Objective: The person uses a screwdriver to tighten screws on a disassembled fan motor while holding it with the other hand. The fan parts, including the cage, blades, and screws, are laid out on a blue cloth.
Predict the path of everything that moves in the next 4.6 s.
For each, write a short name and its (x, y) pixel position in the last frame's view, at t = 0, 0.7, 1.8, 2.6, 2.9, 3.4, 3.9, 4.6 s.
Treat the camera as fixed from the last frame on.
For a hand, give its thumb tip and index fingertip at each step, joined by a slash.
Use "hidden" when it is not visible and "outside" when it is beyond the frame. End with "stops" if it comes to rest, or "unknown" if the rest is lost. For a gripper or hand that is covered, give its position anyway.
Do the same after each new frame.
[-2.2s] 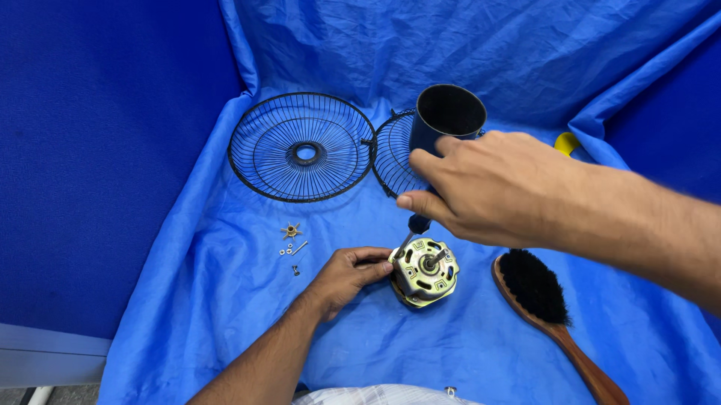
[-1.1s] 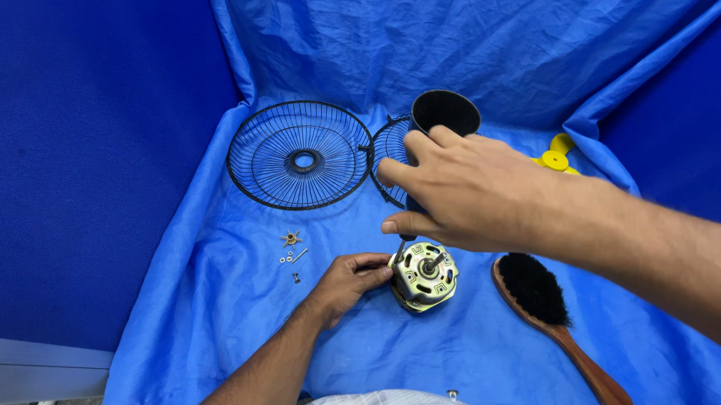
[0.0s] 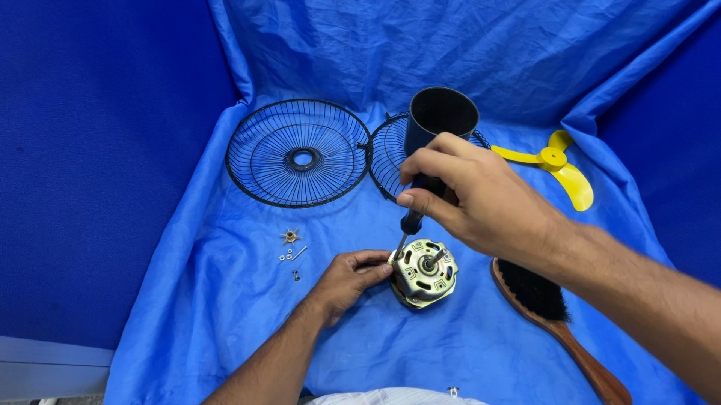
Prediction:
right hand: (407, 203)/(406, 179) (413, 182)/(444, 151) (398, 191)/(405, 155) (422, 204)/(418, 147) (418, 212)/(407, 153) (410, 193)/(414, 149) (406, 200)/(405, 166) (429, 186)/(416, 156)

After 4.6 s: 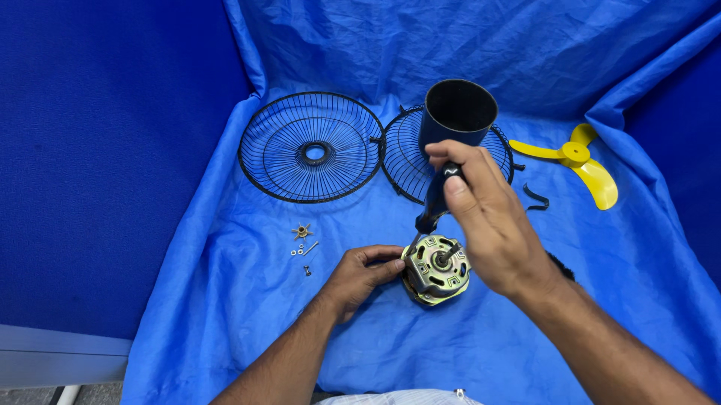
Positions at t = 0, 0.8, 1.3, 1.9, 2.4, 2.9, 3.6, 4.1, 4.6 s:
right hand: (443, 184)/(430, 153) (423, 195)/(410, 159) (437, 202)/(422, 151) (441, 208)/(420, 161) (430, 184)/(432, 154) (429, 183)/(440, 156) (422, 174)/(419, 168) (435, 181)/(416, 160) (404, 198)/(423, 168)

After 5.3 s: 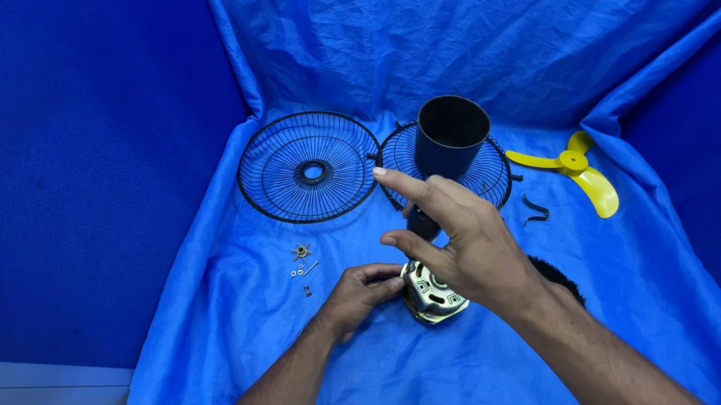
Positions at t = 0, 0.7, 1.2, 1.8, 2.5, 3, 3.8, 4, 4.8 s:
right hand: (387, 238)/(380, 172) (394, 233)/(400, 187) (406, 226)/(395, 190) (396, 239)/(385, 197) (401, 232)/(400, 201) (392, 229)/(421, 205) (398, 225)/(393, 179) (398, 240)/(386, 202) (429, 234)/(414, 192)

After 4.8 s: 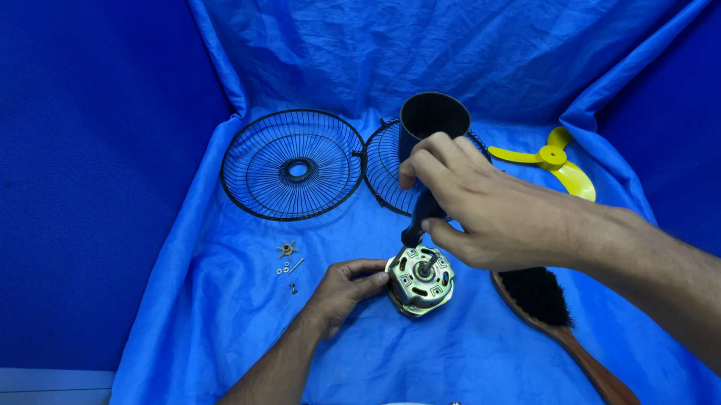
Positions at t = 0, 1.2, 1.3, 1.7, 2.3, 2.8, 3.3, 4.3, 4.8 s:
dark-handled screwdriver: (416, 228) (405, 235) (409, 227) (406, 228) (403, 234) (396, 231) (400, 236) stops
right hand: (419, 224)/(403, 183) (402, 230)/(397, 198) (405, 212)/(417, 179) (411, 222)/(415, 195) (401, 228)/(412, 194) (387, 227)/(388, 195) (406, 239)/(377, 216) (408, 239)/(374, 209) (397, 232)/(373, 195)

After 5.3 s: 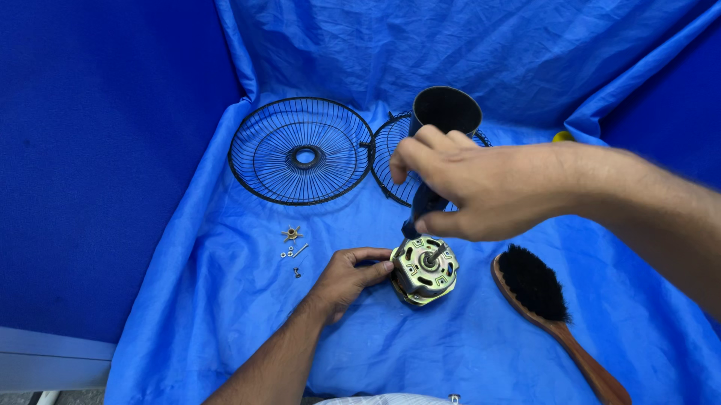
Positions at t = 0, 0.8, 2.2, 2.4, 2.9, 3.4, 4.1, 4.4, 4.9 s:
dark-handled screwdriver: (415, 223) (412, 220) (444, 215) (444, 219) (421, 230) (403, 239) (391, 234) (397, 226) (401, 222)
left hand: (391, 265)/(396, 257) (393, 264)/(398, 255) (433, 280)/(411, 245) (437, 277)/(417, 246) (431, 276)/(412, 250) (427, 278)/(409, 257) (427, 276)/(404, 256) stops
right hand: (412, 224)/(398, 181) (433, 220)/(403, 215) (470, 220)/(451, 183) (469, 230)/(446, 196) (464, 235)/(417, 218) (440, 241)/(392, 223) (396, 233)/(372, 207) (394, 225)/(393, 185) (393, 217)/(406, 179)

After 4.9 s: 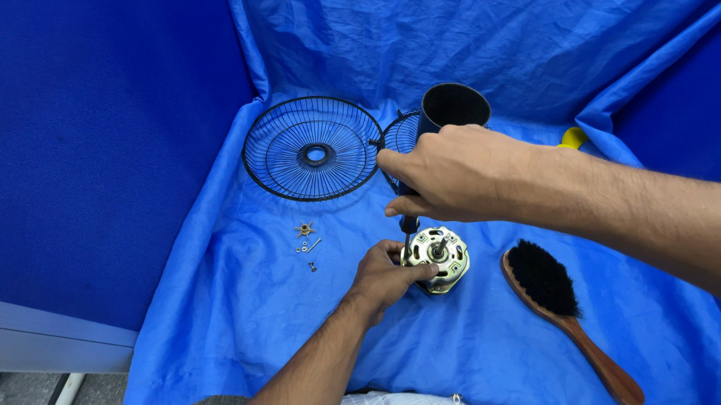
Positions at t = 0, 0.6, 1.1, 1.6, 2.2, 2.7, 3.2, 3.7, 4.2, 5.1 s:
right hand: (400, 215)/(413, 177) (402, 237)/(379, 213) (420, 224)/(394, 197) (399, 213)/(413, 175) (400, 222)/(405, 182) (417, 227)/(402, 194) (408, 217)/(420, 176) (402, 222)/(394, 192) (421, 218)/(398, 187) (405, 223)/(394, 190)

